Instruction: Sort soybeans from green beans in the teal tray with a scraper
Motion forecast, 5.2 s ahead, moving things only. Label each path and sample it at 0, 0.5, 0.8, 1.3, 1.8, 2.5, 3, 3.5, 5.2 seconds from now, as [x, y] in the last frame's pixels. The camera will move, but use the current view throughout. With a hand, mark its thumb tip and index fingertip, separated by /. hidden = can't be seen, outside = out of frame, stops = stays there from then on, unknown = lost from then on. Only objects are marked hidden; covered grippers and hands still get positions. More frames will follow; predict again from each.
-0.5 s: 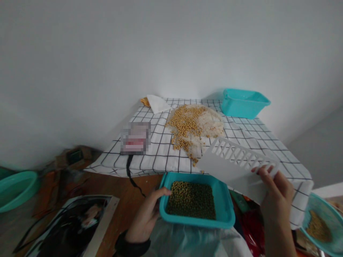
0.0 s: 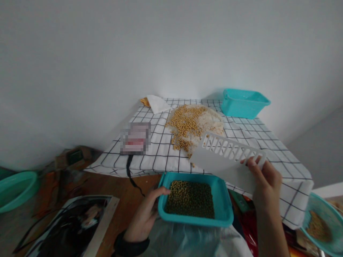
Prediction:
white slotted plastic scraper: [228, 158] [231, 164] [232, 165] [225, 158] [233, 154] [230, 156] [229, 155] [226, 156] [234, 162]
right hand: [248, 160]/[245, 164] [251, 163]/[250, 168] [251, 165]/[250, 170] [245, 159]/[243, 164] [254, 156]/[250, 160] [249, 157]/[247, 162] [248, 158]/[245, 162] [245, 158]/[243, 163] [254, 164]/[252, 168]

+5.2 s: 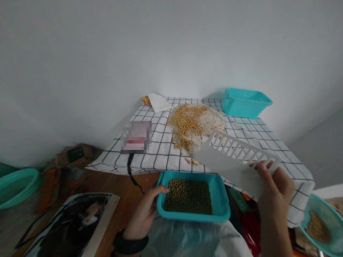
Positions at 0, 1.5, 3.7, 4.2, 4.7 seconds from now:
white slotted plastic scraper: [236, 161] [227, 144] [212, 137] [209, 141] [234, 140]
right hand: [257, 164]/[254, 168] [247, 143]/[243, 148] [232, 140]/[225, 141] [226, 143]/[222, 147] [256, 146]/[250, 148]

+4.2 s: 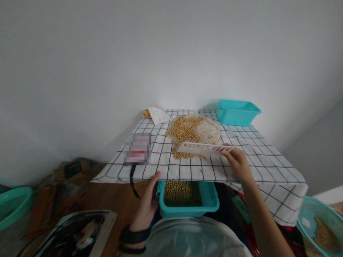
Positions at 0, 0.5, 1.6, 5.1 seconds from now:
white slotted plastic scraper: [205, 149] [227, 147] [218, 167] [180, 143]
right hand: [220, 151]/[217, 154] [246, 152]/[242, 154] [234, 168]/[231, 171] [195, 142]/[193, 147]

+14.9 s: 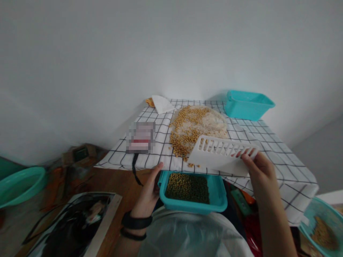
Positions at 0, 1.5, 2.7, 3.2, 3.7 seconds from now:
left hand: [163, 166]/[161, 174] [163, 164]/[165, 167] [163, 165]/[165, 167] [164, 164]/[162, 174] [163, 165]/[162, 175]

